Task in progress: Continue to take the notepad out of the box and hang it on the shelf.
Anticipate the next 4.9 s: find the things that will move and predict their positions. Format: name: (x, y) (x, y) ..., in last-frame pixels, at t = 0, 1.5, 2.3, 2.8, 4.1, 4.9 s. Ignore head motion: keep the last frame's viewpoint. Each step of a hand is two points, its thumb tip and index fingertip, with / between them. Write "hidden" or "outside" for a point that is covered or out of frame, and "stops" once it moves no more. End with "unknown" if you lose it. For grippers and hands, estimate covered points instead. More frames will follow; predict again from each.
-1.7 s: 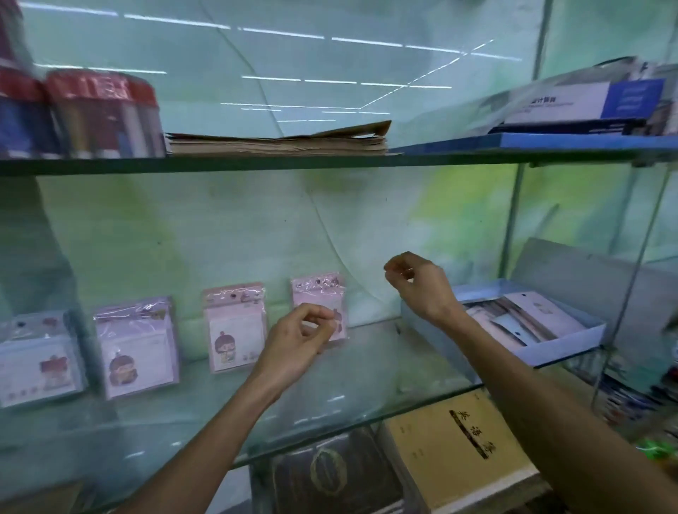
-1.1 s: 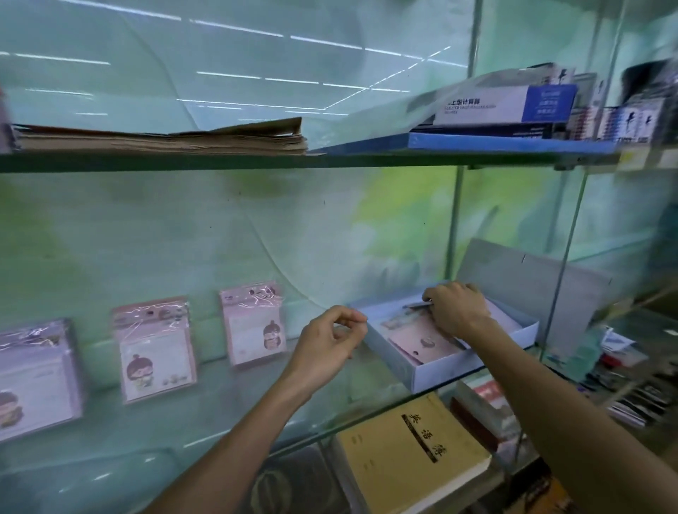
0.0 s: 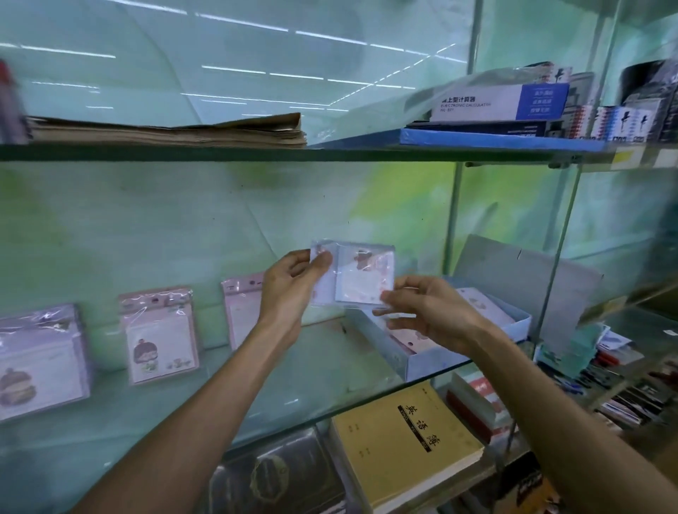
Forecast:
blue cartoon notepad: (353, 274) outside outside stops
peach-pink cartoon notepad: hidden hidden hidden hidden (422, 301) (312, 280)
left hand: (328, 256)/(326, 256) outside outside outside (358, 298)/(363, 302) (285, 285)/(286, 283)
right hand: (382, 296)/(381, 296) outside outside (95, 335)/(94, 341) (424, 285)/(434, 303) (345, 263)/(342, 274)

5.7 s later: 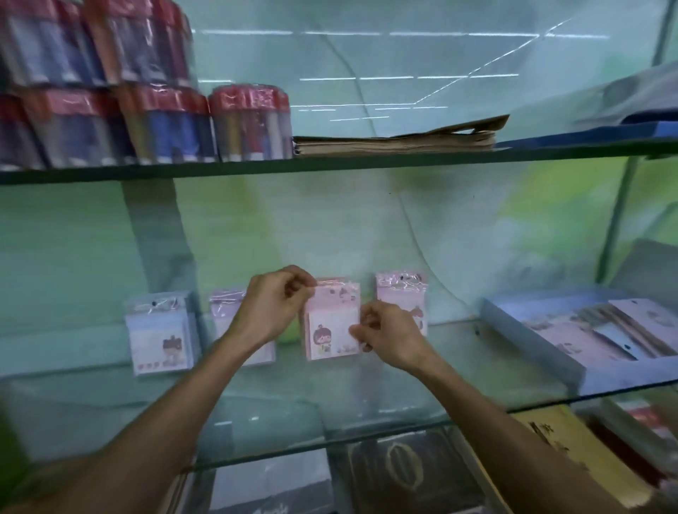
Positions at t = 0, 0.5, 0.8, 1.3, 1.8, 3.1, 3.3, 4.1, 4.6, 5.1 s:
purple cartoon notepad: hidden hidden hidden hidden (621, 322) (440, 303) (383, 309) (237, 332) (245, 331) (245, 331)
left hand: (310, 290)/(315, 287) (318, 286)/(326, 282) (405, 295)/(414, 293) (533, 314)/(541, 311) (560, 311)/(569, 309) (428, 309)/(424, 297) (357, 310)/(362, 309) (202, 353)/(210, 357) (230, 332)/(231, 332) (407, 315)/(410, 316)
right hand: (353, 327)/(360, 324) (369, 318)/(373, 308) (462, 297)/(460, 294) (614, 306)/(624, 289) (649, 325)/(646, 316) (462, 268)/(454, 268) (399, 273)/(395, 276) (250, 295)/(246, 296) (278, 280)/(275, 279) (456, 294)/(451, 294)

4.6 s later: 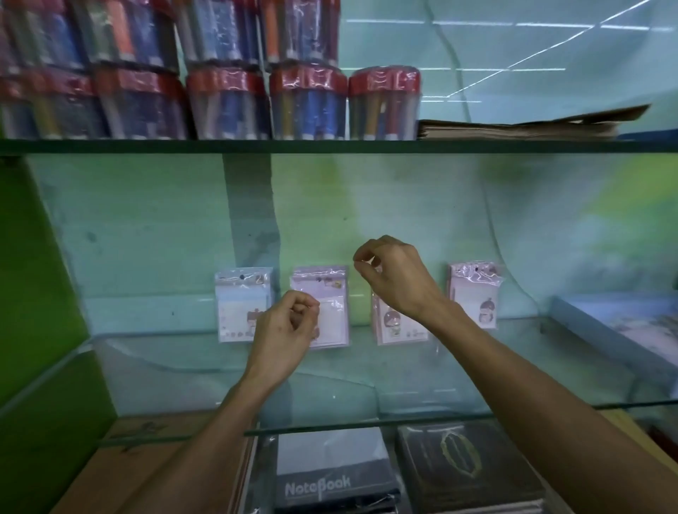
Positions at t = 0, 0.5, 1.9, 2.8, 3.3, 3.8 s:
pink cartoon notepad: hidden hidden (662, 315) (585, 266) (612, 241) (546, 249)
left hand: (316, 307)/(317, 308) (487, 305)/(491, 305) (582, 294)/(587, 294) (544, 265)/(553, 261) (518, 253)/(527, 259) (502, 245)/(509, 245)
right hand: (362, 262)/(357, 261) (541, 287)/(534, 286) (661, 288)/(664, 297) (605, 306)/(597, 263) (618, 261)/(609, 256) (552, 271)/(546, 270)

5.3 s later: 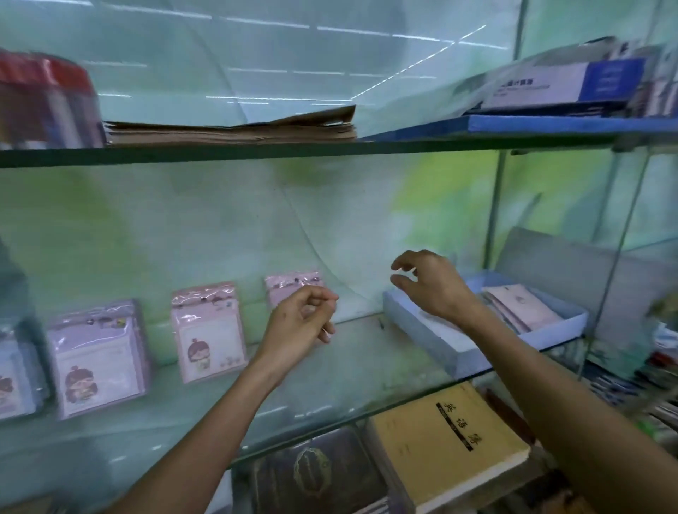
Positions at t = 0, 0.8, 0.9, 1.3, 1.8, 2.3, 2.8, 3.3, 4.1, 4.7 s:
peach-pink cartoon notepad: hidden (509, 278) (501, 268) (442, 283) (358, 286) (242, 318) (206, 334) stops
pink cartoon notepad: hidden hidden hidden hidden hidden (493, 315) (493, 315) (493, 315) (500, 306) (475, 265)
left hand: (330, 305)/(334, 301) (422, 284)/(430, 281) (418, 281)/(423, 277) (408, 268)/(407, 266) (329, 252)/(334, 251) (198, 287)/(196, 285) (132, 324)/(137, 325) (216, 322)/(220, 322) (441, 301)/(443, 307) (408, 293)/(413, 291)
right hand: (394, 276)/(393, 267) (521, 261)/(527, 278) (522, 242)/(524, 266) (453, 253)/(443, 263) (385, 249)/(374, 252) (259, 278)/(258, 282) (222, 301)/(221, 298) (280, 281)/(276, 278) (487, 301)/(506, 286) (502, 248)/(498, 265)

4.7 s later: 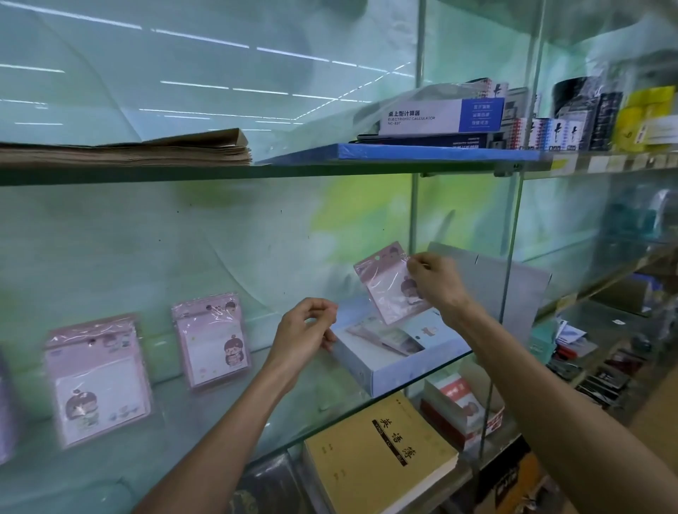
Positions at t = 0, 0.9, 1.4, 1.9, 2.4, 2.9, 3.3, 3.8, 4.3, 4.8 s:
pink cartoon notepad: (391, 283) (251, 308) (205, 343) stops
blue cartoon notepad: hidden hidden hidden hidden hidden (413, 326) (432, 302) (380, 296) (210, 303) outside
left hand: (330, 313)/(335, 311) (233, 326)/(238, 321) (176, 352)/(166, 344) (213, 366)/(208, 349) (301, 327)/(305, 320) (362, 312)/(367, 307) (362, 305)/(368, 302) (346, 294)/(347, 293) (185, 314)/(187, 309) outside
right hand: (417, 265)/(414, 281) (299, 268)/(293, 266) (217, 306)/(212, 305) (221, 302)/(218, 291) (370, 318)/(384, 299) (403, 345)/(421, 317) (424, 276)/(437, 296) (386, 253)/(388, 256) (247, 249)/(246, 266) outside

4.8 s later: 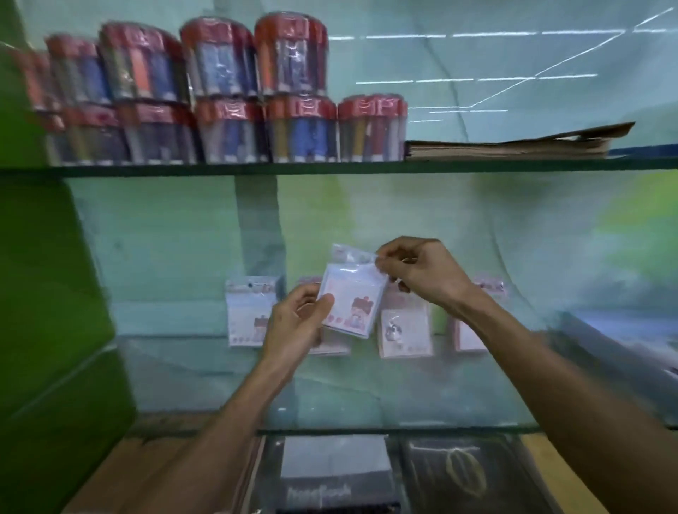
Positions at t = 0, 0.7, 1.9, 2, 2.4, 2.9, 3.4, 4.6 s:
blue cartoon notepad: (353, 291) (251, 315) stops
purple cartoon notepad: hidden hidden hidden hidden outside outside (628, 308) (484, 301)
left hand: (329, 298)/(333, 293) (230, 324)/(222, 323) (486, 301)/(488, 305) (521, 302)/(522, 304) (623, 307)/(629, 308) (652, 307)/(645, 294) (578, 292)/(587, 290) (456, 310)/(461, 304)
right hand: (381, 264)/(376, 261) (260, 279)/(263, 276) (547, 284)/(540, 284) (586, 289)/(580, 288) (674, 356)/outside outside outside (505, 280)/(502, 281)

